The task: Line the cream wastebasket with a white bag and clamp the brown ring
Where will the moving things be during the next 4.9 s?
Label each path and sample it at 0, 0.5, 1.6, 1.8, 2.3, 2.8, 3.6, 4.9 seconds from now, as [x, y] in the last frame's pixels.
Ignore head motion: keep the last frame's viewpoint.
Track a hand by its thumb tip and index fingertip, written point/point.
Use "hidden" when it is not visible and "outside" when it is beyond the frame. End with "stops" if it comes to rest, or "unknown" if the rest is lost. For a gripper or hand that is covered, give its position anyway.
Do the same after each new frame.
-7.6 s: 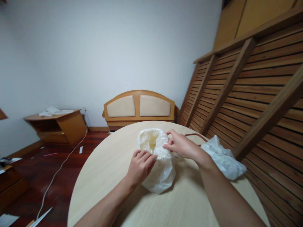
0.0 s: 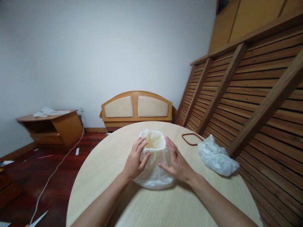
cream wastebasket: [154, 158] [155, 156] [146, 147] [147, 147] [157, 155] [159, 159] [161, 159] [162, 159]
white plastic liner bag: [154, 163] [155, 159] [150, 150] [150, 150] [159, 160] [160, 164] [162, 166] [164, 167]
left hand: [147, 153]/[149, 143] [149, 157]/[151, 146] [138, 144]/[137, 143] [138, 145]/[137, 143] [153, 155]/[154, 154] [148, 160]/[141, 136] [151, 157]/[145, 137] [153, 156]/[150, 142]
right hand: [160, 163]/[166, 140] [170, 170]/[172, 141] [171, 152]/[169, 149] [171, 151]/[170, 147] [170, 160]/[177, 136] [169, 164]/[174, 137] [173, 162]/[180, 133] [169, 158]/[169, 142]

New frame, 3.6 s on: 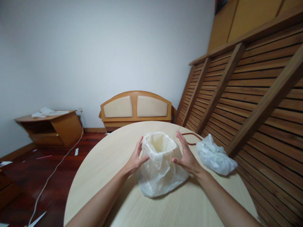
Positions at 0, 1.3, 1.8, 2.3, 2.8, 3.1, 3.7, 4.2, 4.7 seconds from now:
left hand: [148, 156]/[143, 136] [151, 156]/[148, 141] [147, 152]/[146, 141] [147, 154]/[150, 145] [146, 153]/[150, 146] [145, 152]/[150, 145] [147, 153]/[150, 146] [151, 155]/[153, 154] [151, 156]/[145, 138]
right hand: [171, 161]/[178, 133] [167, 157]/[167, 141] [169, 157]/[170, 138] [166, 160]/[168, 140] [168, 159]/[167, 141] [168, 158]/[167, 141] [169, 157]/[168, 141] [164, 158]/[166, 146] [163, 158]/[166, 143]

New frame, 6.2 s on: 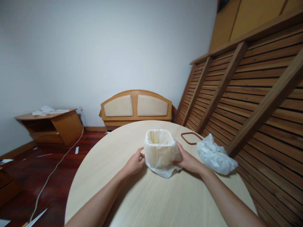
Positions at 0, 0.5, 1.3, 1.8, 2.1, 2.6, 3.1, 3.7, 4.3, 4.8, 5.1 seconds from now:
brown square ring: [192, 138] [192, 138] [192, 138] [192, 138] [192, 138] [192, 138] [192, 138] [191, 139] [178, 141] [174, 124] [159, 134]
left hand: [146, 160]/[146, 149] [148, 162]/[147, 152] [154, 164]/[148, 151] [153, 165]/[144, 143] [150, 155]/[150, 142] [150, 153]/[151, 144] [148, 153]/[152, 145] [148, 154]/[152, 146] [145, 151]/[148, 142] [142, 149]/[143, 139] [145, 154]/[148, 143]
right hand: [172, 163]/[174, 139] [172, 151]/[172, 139] [172, 148]/[170, 142] [172, 148]/[170, 142] [171, 151]/[168, 144] [169, 153]/[167, 140] [178, 146]/[177, 140] [178, 148]/[183, 140] [178, 145]/[176, 145] [177, 142]/[174, 138] [169, 151]/[163, 148]

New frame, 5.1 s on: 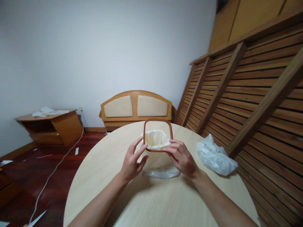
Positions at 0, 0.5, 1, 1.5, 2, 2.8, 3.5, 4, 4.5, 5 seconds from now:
brown square ring: [158, 135] [152, 133] [147, 130] [151, 133] [154, 133] [154, 137] [159, 139] [159, 139] [159, 142] [160, 142]
left hand: [145, 154]/[148, 144] [142, 148]/[144, 146] [139, 146]/[141, 143] [141, 148]/[144, 145] [143, 149]/[146, 146] [142, 148]/[145, 144] [144, 150]/[146, 142] [144, 149]/[148, 143] [144, 149]/[148, 144] [145, 150]/[149, 146]
right hand: [169, 152]/[162, 149] [169, 149]/[169, 138] [170, 148]/[167, 146] [170, 150]/[166, 144] [175, 145]/[170, 136] [170, 153]/[172, 135] [169, 154]/[167, 143] [168, 153]/[167, 143] [169, 153]/[167, 146] [169, 153]/[167, 147]

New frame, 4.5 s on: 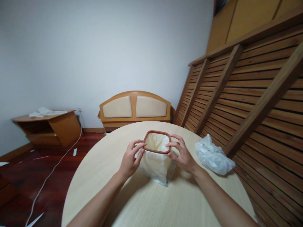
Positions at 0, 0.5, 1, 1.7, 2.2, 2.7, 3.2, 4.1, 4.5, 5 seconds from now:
cream wastebasket: [157, 158] [157, 158] [158, 159] [160, 165] [160, 165] [160, 166] [159, 164] [158, 162] stops
white plastic liner bag: [158, 161] [158, 161] [159, 161] [159, 170] [159, 170] [158, 173] [158, 171] [157, 169] stops
brown square ring: [157, 142] [158, 142] [159, 143] [162, 150] [162, 150] [161, 152] [159, 150] [158, 148] stops
left hand: [143, 149]/[147, 144] [144, 150]/[148, 146] [145, 152]/[149, 150] [147, 155]/[151, 149] [146, 153]/[151, 150] [152, 157]/[150, 155] [149, 156]/[151, 154] [152, 160]/[154, 161] stops
right hand: [168, 154]/[166, 147] [168, 153]/[166, 147] [169, 153]/[168, 151] [173, 150]/[166, 138] [173, 149]/[165, 138] [172, 146]/[164, 138] [172, 160]/[165, 148] [170, 154]/[163, 145] [170, 154]/[164, 139] [170, 150]/[170, 154]

